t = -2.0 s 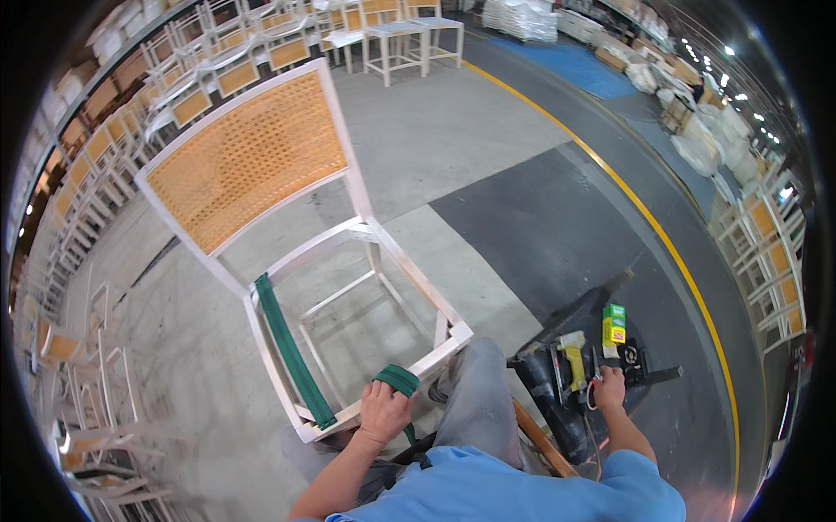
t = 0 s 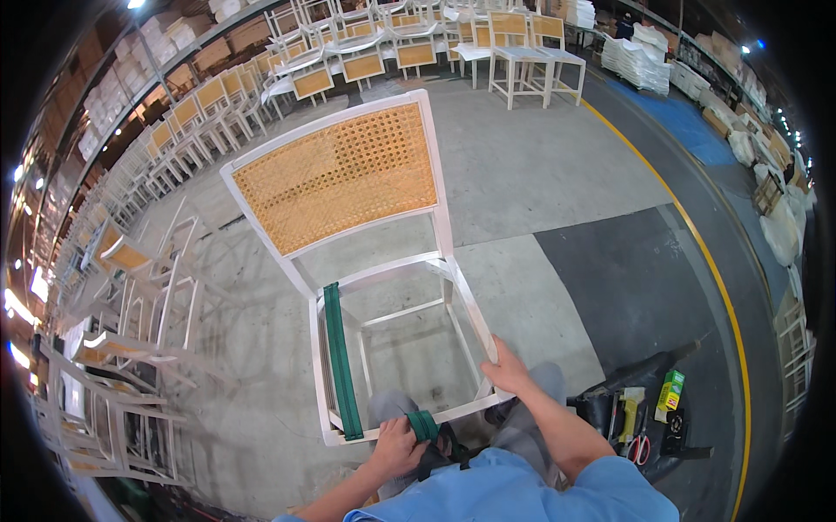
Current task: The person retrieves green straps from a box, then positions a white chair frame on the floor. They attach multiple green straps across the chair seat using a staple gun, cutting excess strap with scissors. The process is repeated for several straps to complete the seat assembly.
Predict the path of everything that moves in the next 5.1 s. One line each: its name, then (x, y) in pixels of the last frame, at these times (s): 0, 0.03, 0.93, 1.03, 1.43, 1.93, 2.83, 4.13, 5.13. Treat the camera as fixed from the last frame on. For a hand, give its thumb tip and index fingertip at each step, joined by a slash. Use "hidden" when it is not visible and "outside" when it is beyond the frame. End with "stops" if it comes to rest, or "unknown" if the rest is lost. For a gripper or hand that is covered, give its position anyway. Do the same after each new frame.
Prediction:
long green webbing strap: (423, 425) (424, 423) (455, 408) (465, 409) (462, 419) (460, 408) (439, 342) (434, 350) (449, 339)
yellow pneumatic staple gun: (628, 412) (628, 412) (628, 412) (628, 412) (628, 412) (628, 412) (628, 412) (628, 412) (532, 319)
left hand: (425, 439)/(424, 428) (426, 438)/(426, 427) (457, 412)/(466, 401) (465, 416)/(472, 405) (449, 405)/(454, 406) (453, 398)/(447, 387) (415, 261)/(412, 263) (413, 284)/(413, 262) (423, 282)/(420, 259)
right hand: (483, 363)/(496, 334) (484, 362)/(497, 332) (474, 417)/(467, 405) (475, 405)/(469, 395) (472, 409)/(472, 400) (469, 393)/(467, 386) (431, 283)/(430, 265) (654, 391)/(655, 386) (522, 310)/(525, 309)

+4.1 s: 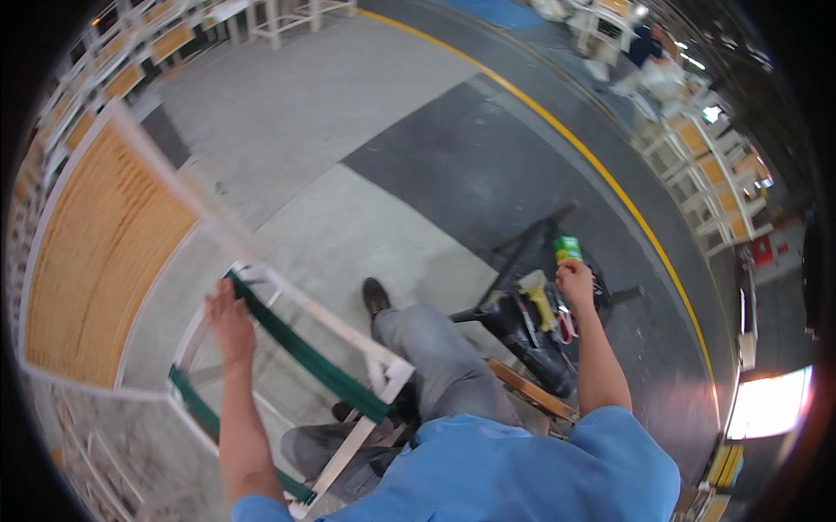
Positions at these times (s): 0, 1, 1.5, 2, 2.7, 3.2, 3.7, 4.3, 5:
long green webbing strap: (308, 355) (314, 337) (314, 335) (314, 338) (318, 335) (321, 333) (322, 331) (312, 341) (289, 374)
yellow pneumatic staple gun: (537, 300) (375, 295) (241, 288) (241, 293) (232, 300) (229, 301) (234, 303) (271, 302) (525, 308)
left hand: (244, 302)/(232, 280) (252, 296)/(235, 273) (252, 294)/(236, 273) (251, 293)/(238, 272) (260, 295)/(260, 296) (263, 294)/(264, 294) (264, 291)/(265, 291) (293, 328)/(301, 324) (327, 440)/(348, 439)
right hand: (555, 267)/(552, 262) (366, 283)/(369, 275) (230, 271)/(241, 271) (233, 273)/(244, 275) (232, 278)/(241, 281) (233, 283)/(242, 282) (238, 282)/(246, 279) (281, 276)/(286, 271) (513, 291)/(512, 299)

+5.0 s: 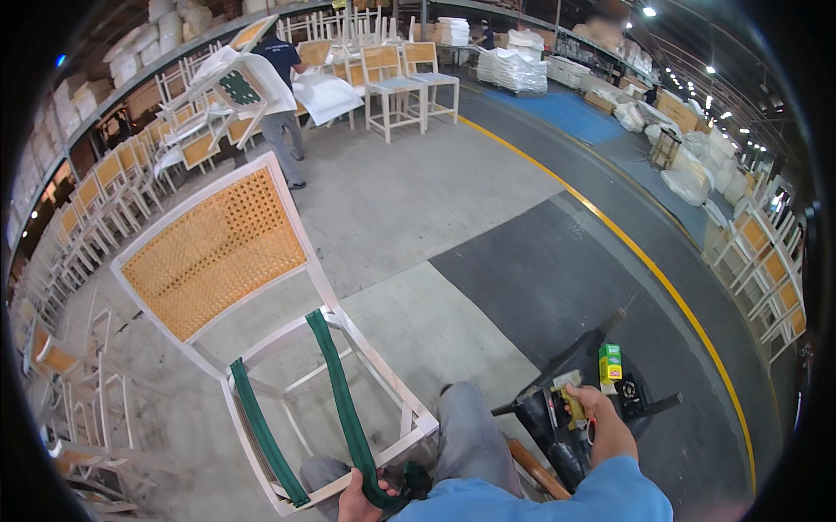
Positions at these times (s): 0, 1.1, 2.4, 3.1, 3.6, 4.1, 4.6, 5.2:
long green webbing strap: (346, 405) (365, 390) (361, 390) (361, 382) (357, 384) (354, 388) (347, 390) (337, 410)
yellow pneumatic staple gun: (570, 401) (558, 433) stops
left hand: (356, 468)/(376, 473) (399, 427)/(413, 429) (395, 444)/(382, 444) (401, 441)/(375, 444) (395, 438)/(371, 437) (401, 449)/(378, 447) (397, 449)/(401, 459) (400, 431)/(407, 436)
right hand: (562, 386)/(561, 395) (393, 375)/(393, 363) (408, 462)/(416, 459) (403, 442)/(411, 441) (416, 418)/(395, 422) (409, 428)/(401, 424) (407, 425)/(396, 422) (402, 433)/(389, 431)

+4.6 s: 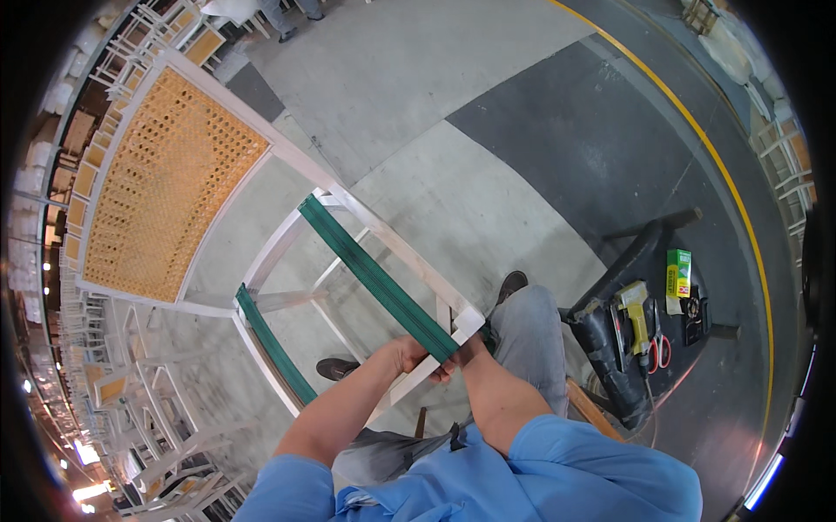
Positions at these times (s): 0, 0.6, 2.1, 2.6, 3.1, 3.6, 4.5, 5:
long green webbing strap: (379, 281) (372, 308) (396, 272) (410, 257) (409, 257) (410, 255) (399, 286) (404, 304)
yellow pneumatic staple gun: (634, 316) (634, 316) (617, 324) (501, 372) (493, 368) (484, 380) (524, 383) (528, 388)
left hand: (454, 349)/(459, 361) (453, 324)/(463, 329) (438, 287)/(445, 290) (462, 263)/(468, 268) (471, 253)/(478, 258) (473, 258)/(480, 263) (470, 378)/(457, 350) (476, 396)/(484, 384)
right hand: (458, 307)/(445, 304) (454, 317)/(439, 317) (607, 346)/(617, 296) (485, 384)/(493, 364) (476, 382)/(484, 352) (467, 394)/(474, 351) (504, 393)/(506, 333) (509, 399)/(508, 341)

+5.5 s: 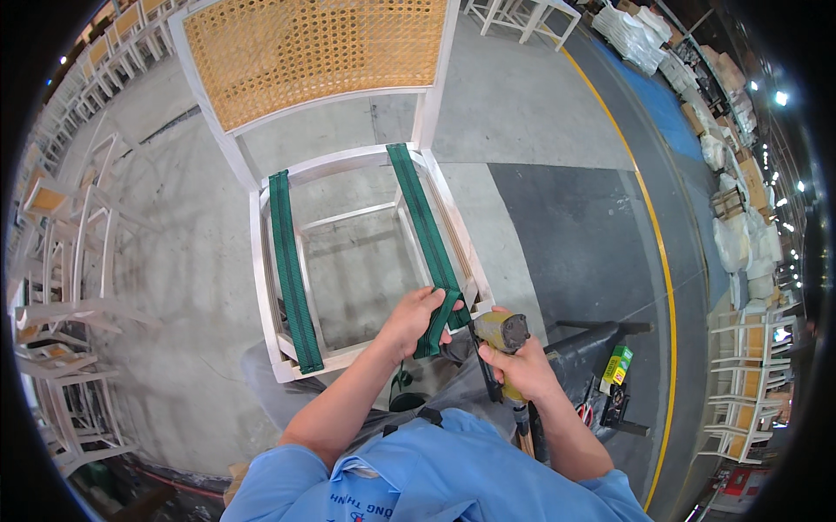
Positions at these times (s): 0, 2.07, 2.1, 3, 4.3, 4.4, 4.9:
long green webbing strap: (439, 268) (435, 304) (435, 305) (446, 313) (402, 316) (411, 319) (416, 330)
yellow pneumatic staple gun: (502, 347) (576, 377) stops
red and white scissors: (585, 410) (586, 405) (584, 404) (547, 355) (592, 406) (591, 416) (597, 432)
left hand: (441, 289)/(453, 297) (433, 333)/(434, 324) (436, 333)/(437, 324) (445, 308)/(458, 307) (404, 322)/(391, 323) (409, 326)/(396, 327) (415, 343)/(407, 351)
right hand: (480, 352)/(492, 314) (572, 406)/(580, 403) (572, 409)/(582, 405) (522, 373)/(533, 347) (578, 413)/(592, 403) (581, 419)/(592, 410) (511, 339)/(506, 334)

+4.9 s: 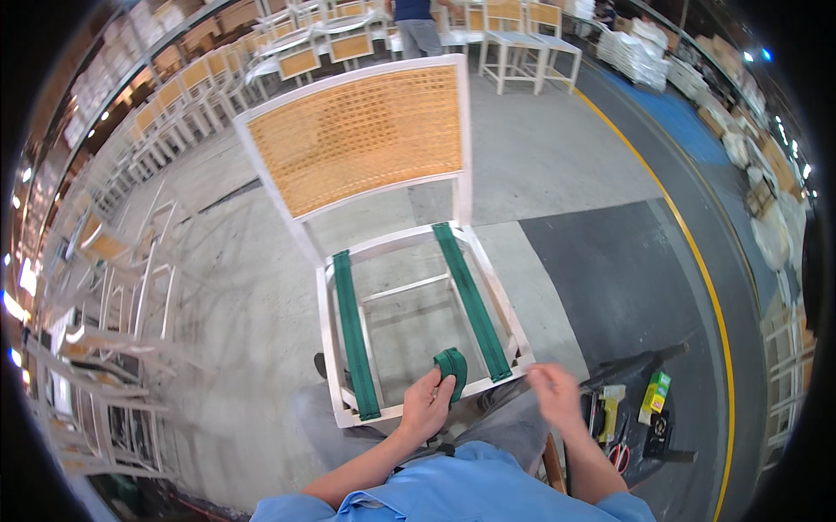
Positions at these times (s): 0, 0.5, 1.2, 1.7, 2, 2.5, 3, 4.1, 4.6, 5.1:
long green webbing strap: (452, 369) (420, 378) (416, 384) (410, 357) (417, 325) (416, 328) (414, 332) hidden (422, 326) (421, 325)
yellow pneumatic staple gun: (610, 411) (610, 411) (610, 411) hidden hidden hidden hidden (594, 352) (411, 240) (406, 240)
left hand: (451, 380)/(446, 388) (405, 379)/(413, 373) (413, 375)/(411, 367) (398, 309)/(395, 301) (398, 280)/(389, 263) (407, 264)/(392, 239) (405, 265)/(392, 238) unknown
right hand: (535, 374)/(532, 370) (434, 384)/(431, 385) (430, 371)/(426, 362) (409, 302)/(408, 297) (401, 239)/(403, 238) (394, 236)/(398, 235) (588, 308)/(587, 308) (573, 351)/(575, 334) (396, 227)/(404, 233) (392, 226)/(400, 234)

